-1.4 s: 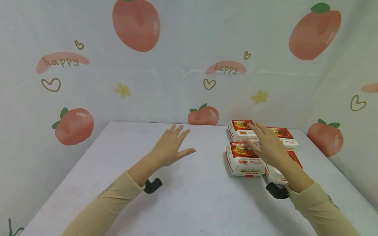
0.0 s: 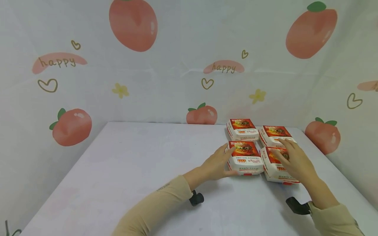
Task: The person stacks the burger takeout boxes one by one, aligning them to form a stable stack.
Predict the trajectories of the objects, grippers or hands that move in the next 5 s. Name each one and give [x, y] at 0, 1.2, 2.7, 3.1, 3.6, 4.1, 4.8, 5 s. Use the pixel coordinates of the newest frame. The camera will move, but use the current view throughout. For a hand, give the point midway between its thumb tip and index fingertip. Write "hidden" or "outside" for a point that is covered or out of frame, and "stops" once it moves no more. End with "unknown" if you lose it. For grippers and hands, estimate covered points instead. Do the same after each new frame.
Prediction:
red and white burger box: [245, 158] [245, 158] [226, 155] [207, 155] [196, 156] stops
left hand: [236, 161] [242, 163] [221, 160] [202, 160] [190, 160] [186, 159] stops
right hand: [275, 147] [282, 150] [282, 155] stops

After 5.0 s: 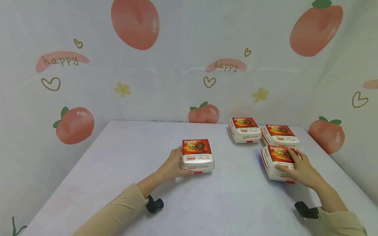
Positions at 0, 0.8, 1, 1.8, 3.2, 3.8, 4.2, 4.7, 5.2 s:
red and white burger box: [282, 163] [279, 160] [278, 159] [265, 148] [242, 138] [234, 135] [226, 134] [218, 136] [210, 138]
right hand: [284, 158] [281, 158] [279, 157] [265, 147] [242, 137] [233, 136] [225, 135] [216, 136] [210, 138]

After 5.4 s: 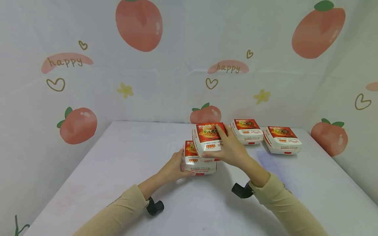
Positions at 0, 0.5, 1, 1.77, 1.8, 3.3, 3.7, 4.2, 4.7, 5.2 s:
red and white burger box: [210, 140] [206, 141] [203, 143] [201, 143] stops
left hand: [189, 161] [189, 162] [189, 162] [190, 162] [190, 162] [191, 163] [193, 163] [193, 163] [192, 162] [183, 154]
right hand: [209, 140] [205, 141] [201, 141] [198, 140] [198, 140] [197, 141] [197, 141] [197, 140] [198, 140] [210, 132]

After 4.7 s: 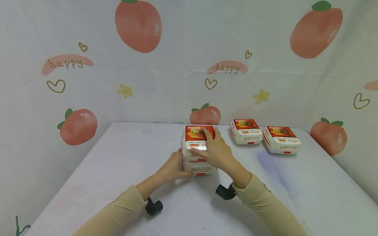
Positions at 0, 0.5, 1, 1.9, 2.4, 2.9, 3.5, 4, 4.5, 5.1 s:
left hand: [191, 163] [182, 154] [186, 149] stops
right hand: [197, 140] [209, 132] [228, 131] [270, 134] [286, 137] [294, 141] [292, 140] [291, 141] [291, 140] [293, 138]

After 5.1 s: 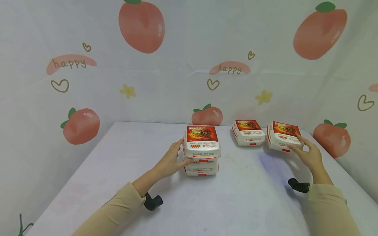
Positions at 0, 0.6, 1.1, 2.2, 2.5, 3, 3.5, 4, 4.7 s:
red and white burger box: [285, 136] [284, 131] [283, 126] [270, 117] [263, 116] [257, 116] [250, 116] [242, 116] [233, 117]
right hand: [296, 139] [294, 135] [293, 130] [280, 121] [274, 120] [269, 120] [262, 120] [254, 121] [245, 121]

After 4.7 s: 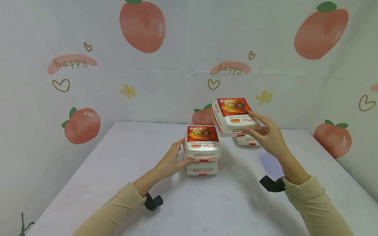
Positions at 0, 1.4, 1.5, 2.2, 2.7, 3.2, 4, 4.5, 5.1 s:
red and white burger box: [234, 117] [219, 122] [218, 122] [212, 125] [211, 127] [210, 127] [208, 127] [207, 127] [205, 128]
right hand: [245, 121] [230, 126] [230, 125] [223, 129] [221, 129] [219, 131] [217, 133] [215, 133] [212, 133]

